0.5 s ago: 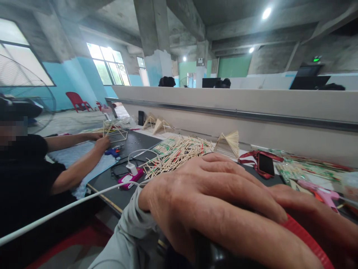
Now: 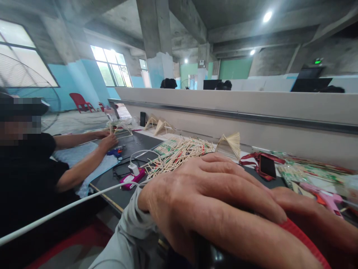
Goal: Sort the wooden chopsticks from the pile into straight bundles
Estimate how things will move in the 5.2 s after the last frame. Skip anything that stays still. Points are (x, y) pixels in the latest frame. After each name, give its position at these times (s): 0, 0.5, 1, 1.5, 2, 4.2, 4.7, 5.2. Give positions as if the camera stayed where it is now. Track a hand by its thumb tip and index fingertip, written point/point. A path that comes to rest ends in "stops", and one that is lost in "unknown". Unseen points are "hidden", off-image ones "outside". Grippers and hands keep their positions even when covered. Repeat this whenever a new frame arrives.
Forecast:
dark water bottle: hidden (218, 210) (212, 204) (213, 195) (211, 191) hidden hidden (202, 175)
red bottle lid with loop: hidden (229, 181) (199, 184) (207, 180) (214, 176) (219, 171) (220, 174) (208, 166)

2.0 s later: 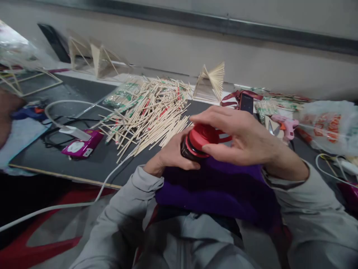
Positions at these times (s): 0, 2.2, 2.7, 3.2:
dark water bottle: (191, 148) hidden hidden (176, 128)
red bottle lid with loop: hidden (202, 119) (203, 124) (183, 114)
right hand: (195, 148)/(191, 128) (182, 131)/(185, 120) (181, 131)/(187, 126) (184, 130)/(182, 109)

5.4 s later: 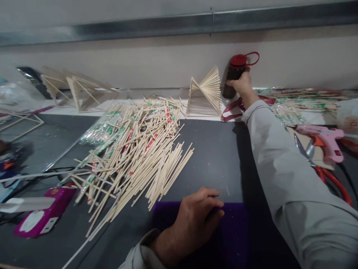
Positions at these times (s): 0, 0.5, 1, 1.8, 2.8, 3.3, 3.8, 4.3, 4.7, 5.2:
wooden chopstick: hidden hidden hidden hidden hidden (177, 149) (164, 161) (155, 164) (165, 169) (158, 182)
left hand: (221, 214)/(223, 208) (220, 208)/(223, 206) (218, 203)/(222, 204) (178, 179)/(176, 169) (182, 184)/(181, 173) (182, 182)/(179, 175) (170, 162)/(172, 157) (167, 160)/(168, 161) (170, 166)/(172, 162) (158, 166)/(168, 166)
right hand: (228, 83)/(240, 70) (235, 88)/(243, 84) unknown

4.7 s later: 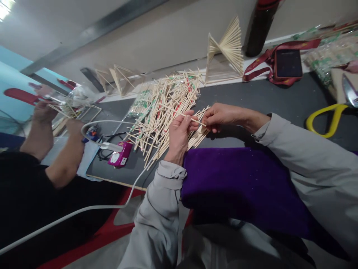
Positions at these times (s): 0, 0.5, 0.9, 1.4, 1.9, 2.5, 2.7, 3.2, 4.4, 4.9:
wooden chopstick: (187, 117) (183, 127) (182, 123) (180, 117) (174, 118) (171, 119) (171, 119) (171, 120) (170, 119) (173, 118)
wooden chopstick: hidden (198, 116) (194, 116) (191, 105) (185, 117) (183, 119) (182, 119) (181, 118) (180, 116) (182, 115)
left hand: (192, 114)/(193, 113) (182, 112)/(190, 115) (191, 115)/(194, 118) (193, 116)/(192, 115) (192, 113)/(191, 120) (190, 113)/(187, 121) (190, 113)/(187, 121) (188, 113)/(187, 120) (185, 113)/(187, 114) (187, 114)/(190, 115)
right hand: (204, 127)/(207, 130) (214, 103)/(215, 107) (209, 106)/(205, 108) (206, 114)/(206, 116) (199, 123)/(202, 127) (198, 129)/(201, 133) (198, 128)/(203, 133) (192, 129)/(198, 133) (198, 125)/(200, 126) (195, 125)/(197, 125)

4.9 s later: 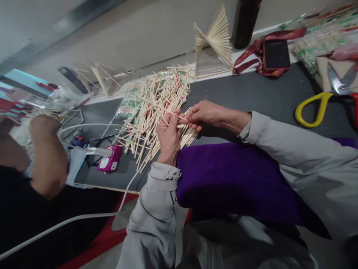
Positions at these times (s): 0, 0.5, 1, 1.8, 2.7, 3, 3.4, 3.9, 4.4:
wooden chopstick: (162, 117) (162, 119) (178, 119) (189, 114) (183, 112) (185, 113) (184, 110) (162, 117) (185, 121)
wooden chopstick: (171, 113) (172, 114) (190, 115) (195, 126) (194, 125) (195, 125) (193, 123) (167, 121) (192, 120)
left hand: (177, 112)/(180, 112) (177, 112)/(181, 113) (195, 121)/(197, 123) (202, 126)/(196, 130) (201, 124)/(195, 129) (201, 124)/(196, 129) (197, 122)/(198, 126) (171, 114)/(173, 116) (190, 133)/(193, 133)
right hand: (187, 123)/(188, 123) (191, 124)/(190, 124) (194, 93)/(194, 96) (195, 104)/(199, 104) (193, 103)/(195, 105) (196, 104)/(195, 105) (199, 97)/(200, 97) (201, 91)/(204, 95) (204, 98)/(202, 98)

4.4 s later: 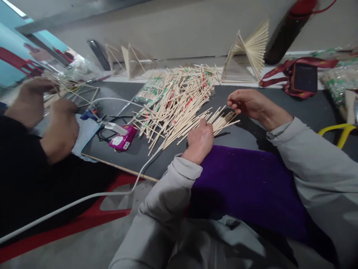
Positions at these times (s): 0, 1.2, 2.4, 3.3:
wooden chopstick: hidden (215, 79) (220, 136) (220, 136)
wooden chopstick: hidden (225, 127) (212, 112) (212, 110)
left hand: (209, 131)/(209, 132) (216, 133)/(214, 131) (229, 122)/(226, 126) (228, 121)/(225, 126)
right hand: (231, 101)/(230, 100) (235, 60)/(236, 65) (221, 107)/(225, 105) (218, 106)/(222, 106)

